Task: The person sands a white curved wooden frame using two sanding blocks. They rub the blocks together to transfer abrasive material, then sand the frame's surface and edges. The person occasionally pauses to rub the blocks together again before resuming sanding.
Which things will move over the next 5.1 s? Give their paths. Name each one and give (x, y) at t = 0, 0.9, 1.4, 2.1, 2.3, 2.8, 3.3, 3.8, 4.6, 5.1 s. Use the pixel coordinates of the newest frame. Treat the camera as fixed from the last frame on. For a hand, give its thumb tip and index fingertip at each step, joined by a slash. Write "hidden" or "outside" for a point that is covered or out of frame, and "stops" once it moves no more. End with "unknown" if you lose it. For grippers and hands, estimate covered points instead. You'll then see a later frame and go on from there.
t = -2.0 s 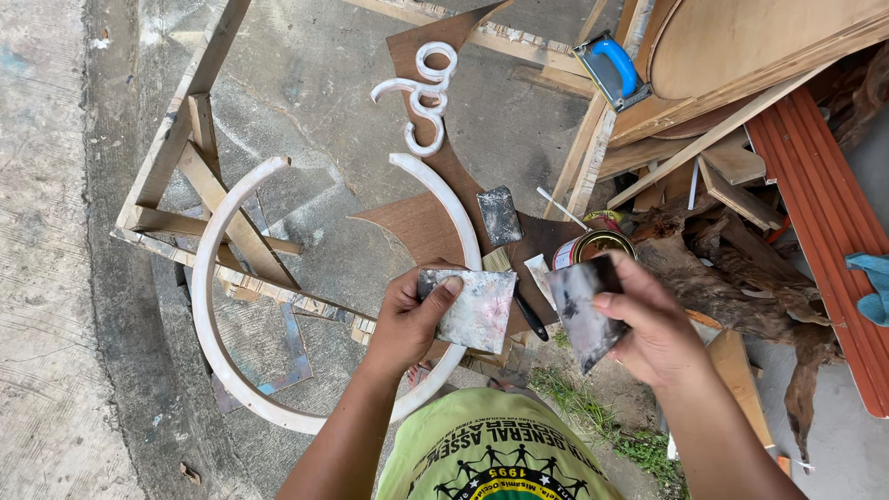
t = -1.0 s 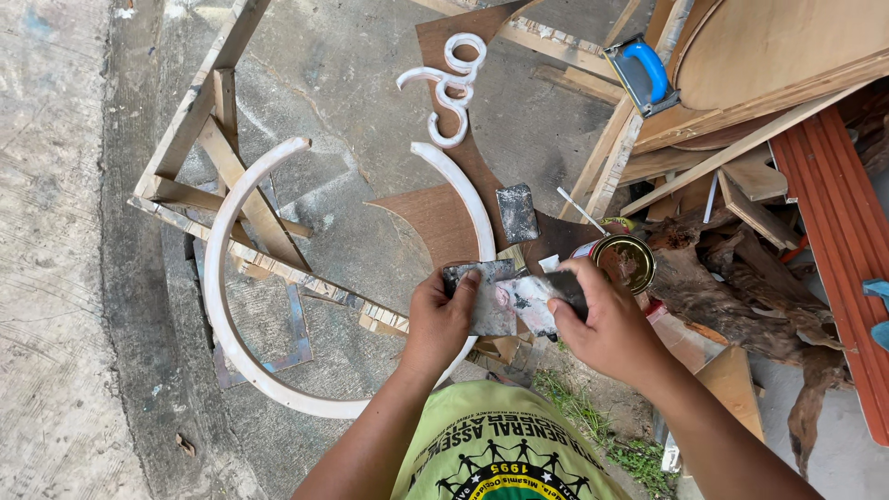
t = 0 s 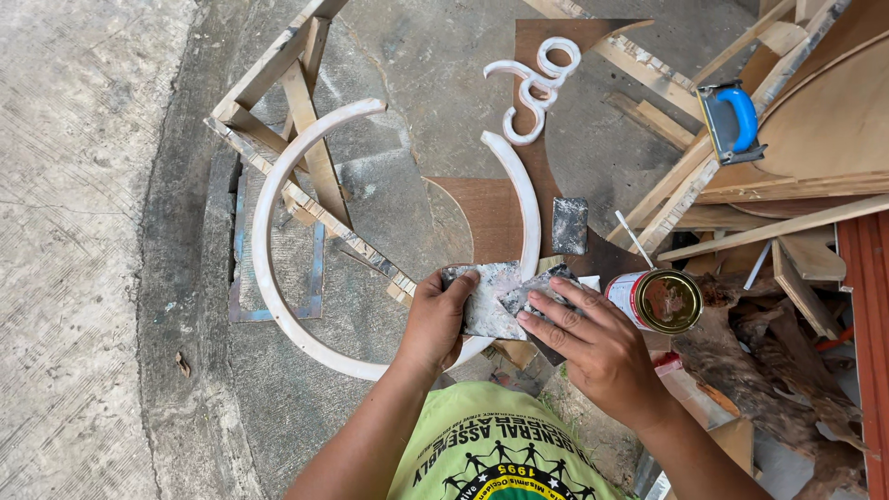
metal scraper with pink putty: (486, 299) (450, 292) (447, 285) (426, 284) (417, 287) (390, 277) (393, 288) (402, 288) (277, 211) (241, 216)
black-handled scraper with dark patches: (539, 301) (501, 289) (491, 285) (454, 292) (469, 280) (476, 322) (462, 268) (444, 274) (345, 235) (371, 164)
left hand: (476, 273)/(478, 276) (438, 267)/(436, 271) (436, 259)/(440, 260) (417, 264)/(416, 264) (405, 266)/(409, 264) (376, 251)/(384, 242) (392, 261)/(393, 270) (404, 260)/(403, 265) (277, 187)/(276, 194) (235, 199)/(252, 206)
right hand: (579, 332)/(522, 315) (549, 327)/(484, 303) (533, 320)/(473, 296) (465, 325)/(437, 308) (485, 316)/(458, 298) (486, 320)/(490, 283) (480, 271)/(461, 253) (469, 270)/(450, 275) (352, 234)/(361, 221) (371, 171)/(381, 163)

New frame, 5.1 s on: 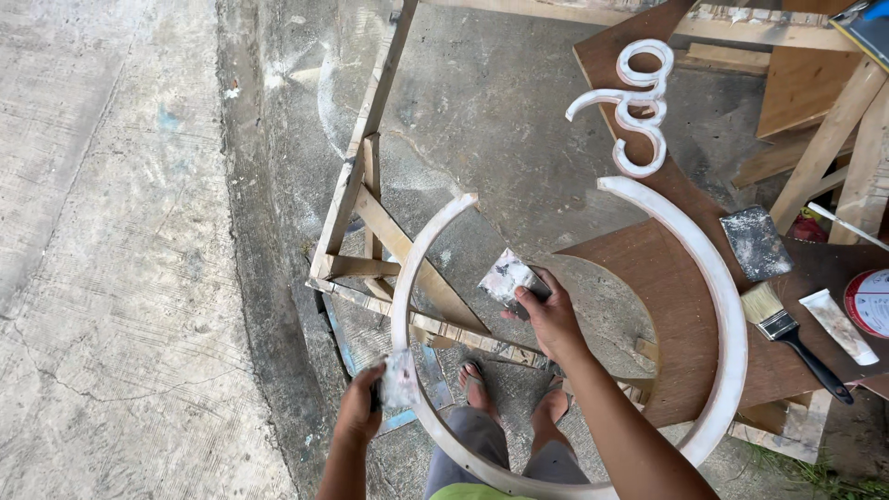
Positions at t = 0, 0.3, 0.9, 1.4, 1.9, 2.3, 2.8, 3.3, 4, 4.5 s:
metal scraper with pink putty: (394, 381) (418, 350) (412, 240) (425, 224) stops
black-handled scraper with dark patches: (511, 281) (507, 248) (502, 212) (502, 207) (497, 207) (492, 210) (486, 214) (482, 214) (470, 226) (459, 235)
large white C-shaped wooden frame: (439, 435) (439, 435) (418, 365) (414, 358) (414, 350) (417, 348) (418, 345) stops
left hand: (385, 369)/(396, 363) (406, 338)/(412, 340) (402, 226)/(413, 225) (420, 206)/(432, 204) (421, 208)/(431, 206) (420, 212)/(428, 211) (420, 208)/(431, 207) stops
right hand: (516, 289)/(519, 274) (512, 252)/(515, 234) (506, 223)/(513, 204) (503, 222)/(509, 194) (492, 221)/(503, 191) (488, 224)/(500, 195) (482, 226)/(493, 197) (475, 229)/(487, 198) (463, 238)/(472, 208) (453, 247)/(464, 216)

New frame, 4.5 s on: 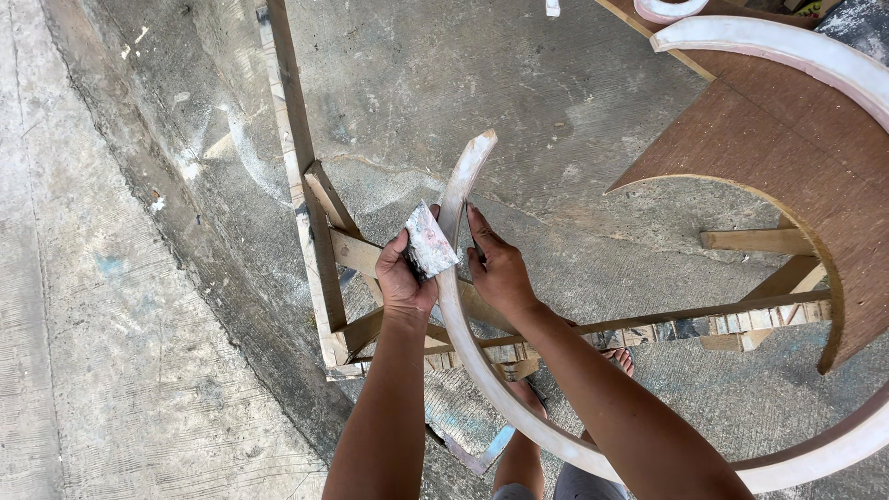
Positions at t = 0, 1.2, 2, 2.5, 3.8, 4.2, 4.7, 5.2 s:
black-handled scraper with dark patches: (472, 233) (505, 175) (482, 212) (475, 271) (485, 206) (493, 225) (475, 220) (494, 256)
left hand: (409, 225)/(423, 211) (401, 236)/(428, 210) (405, 236)/(425, 213) (406, 227)/(421, 209) (402, 236)/(424, 214) (402, 233)/(421, 213) (401, 236)/(422, 212) (412, 238)/(408, 246)
right hand: (472, 251)/(467, 206) (510, 200)/(511, 153) (490, 231)/(475, 187) (487, 284)/(458, 244) (491, 234)/(483, 184) (500, 253)/(485, 209) (488, 246)/(467, 200) (525, 274)/(480, 248)

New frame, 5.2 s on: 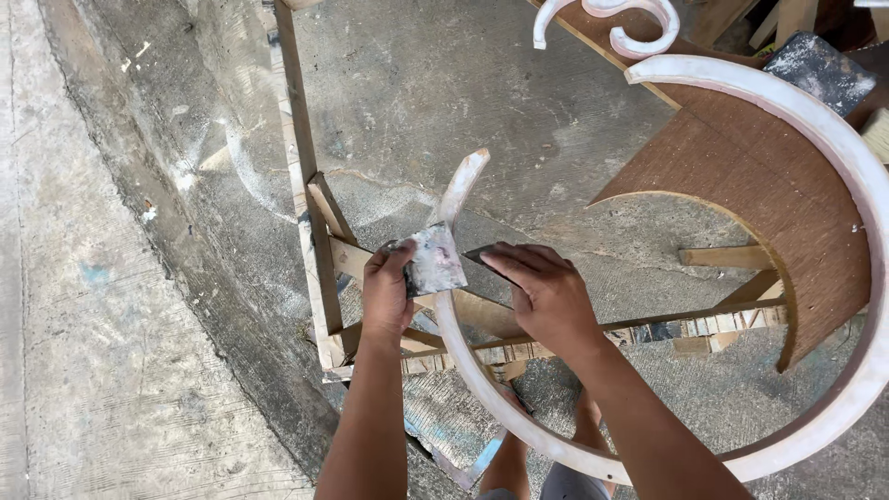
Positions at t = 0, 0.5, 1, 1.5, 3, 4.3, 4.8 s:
black-handled scraper with dark patches: (489, 261) (482, 258) (484, 268) (496, 226) (483, 255) (495, 215) (492, 250)
large white C-shaped wooden frame: (479, 385) (479, 385) (479, 385) (487, 363) (494, 355) stops
left hand: (413, 245)/(408, 253) (424, 239)/(425, 255) (390, 242)/(395, 247) (410, 244)/(418, 237) (415, 232)/(423, 226) stops
right hand: (517, 278)/(477, 254) (512, 291)/(467, 262) (511, 280)/(475, 258) (502, 238)/(501, 212) (483, 267)/(472, 229) (493, 225)/(497, 198) (494, 259)/(486, 234)

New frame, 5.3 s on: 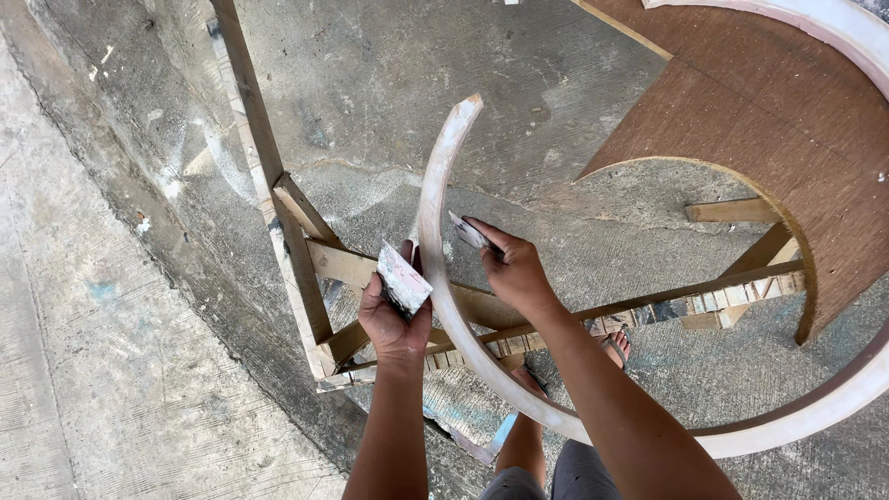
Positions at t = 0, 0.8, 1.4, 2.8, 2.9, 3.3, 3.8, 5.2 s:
metal scraper with pink putty: (403, 281) (406, 243) stops
black-handled scraper with dark patches: (472, 233) (458, 210) (454, 233) (457, 258) (462, 267) (477, 224) (466, 267) (470, 240)
large white C-shaped wooden frame: (478, 361) (484, 347) (486, 342) (484, 342) (484, 343) (488, 344) (489, 343) (496, 352)
left hand: (378, 272)/(399, 246) (380, 235)/(394, 216) (382, 234)/(397, 216) (382, 234)/(398, 217) (382, 235)/(396, 218) (381, 232)/(396, 214) (385, 240)/(398, 224) (382, 241)/(397, 224)
right hand: (485, 260)/(461, 221) (468, 234)/(454, 188) (467, 252)/(449, 208) (468, 282)/(447, 231) (475, 287)/(447, 239) (492, 248)/(467, 208) (484, 281)/(452, 241) (488, 262)/(459, 226)

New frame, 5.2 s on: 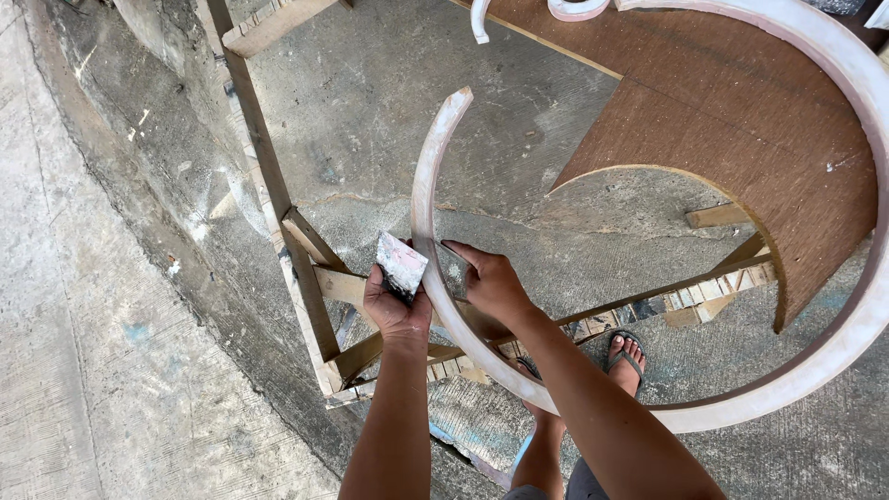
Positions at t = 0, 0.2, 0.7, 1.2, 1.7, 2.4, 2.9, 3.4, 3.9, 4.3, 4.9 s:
metal scraper with pink putty: (400, 267) (401, 266) (408, 276) (415, 270) (414, 302) (416, 268) stops
black-handled scraper with dark patches: (456, 256) (473, 296) (462, 285) (449, 278) (486, 274) (465, 232) (465, 270) (455, 215) (462, 240) (469, 265) (478, 221)
large white C-shaped wooden frame: (478, 354) (478, 357) (481, 376) (481, 376) (481, 376) (487, 331) (486, 327) (483, 321) stops
left hand: (377, 262)/(391, 246) (378, 261)/(391, 245) (379, 264)/(385, 277) (391, 253)/(403, 281) (382, 299)/(393, 295) (394, 270)/(409, 255) stops
right hand: (474, 275)/(444, 244) (498, 299)/(465, 284) (487, 287)/(443, 276) (480, 291)/(430, 266) (492, 282)/(484, 261) (478, 248)/(465, 218) (480, 286)/(451, 254) (469, 233)/(447, 203) (475, 253)/(449, 226) (483, 272)/(450, 246) (489, 242)/(463, 208)

